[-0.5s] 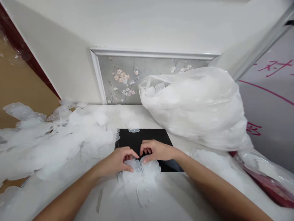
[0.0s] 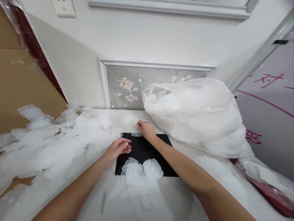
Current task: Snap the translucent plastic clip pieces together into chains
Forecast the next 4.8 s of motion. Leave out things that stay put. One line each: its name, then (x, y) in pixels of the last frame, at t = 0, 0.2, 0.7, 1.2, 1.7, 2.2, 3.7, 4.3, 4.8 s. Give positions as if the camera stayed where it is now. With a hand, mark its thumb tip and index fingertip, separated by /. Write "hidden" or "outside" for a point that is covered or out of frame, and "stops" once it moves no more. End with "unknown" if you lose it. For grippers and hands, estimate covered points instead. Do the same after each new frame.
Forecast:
translucent plastic clip piece: hidden (125, 138) (130, 147) (128, 139) (128, 141) (128, 140) (127, 139) (124, 137) (127, 144)
translucent plastic clip piece: hidden (127, 138) (137, 141) (143, 138) (142, 140) (142, 140) (140, 139) (140, 139) (140, 142)
left hand: (130, 141)/(131, 142) (123, 134)/(129, 136) (129, 140)/(131, 134) (128, 141)/(128, 140) (125, 137)/(129, 136) (121, 133)/(128, 136) (126, 141)/(126, 129) (129, 139)/(125, 137) (122, 133)/(124, 136)
right hand: (138, 125)/(136, 126) (131, 140)/(130, 140) (141, 138)/(144, 138) (146, 134)/(147, 132) (146, 135)/(145, 133) (146, 135)/(145, 134) (145, 143)/(139, 138) (143, 140)/(140, 135) (148, 130)/(140, 136)

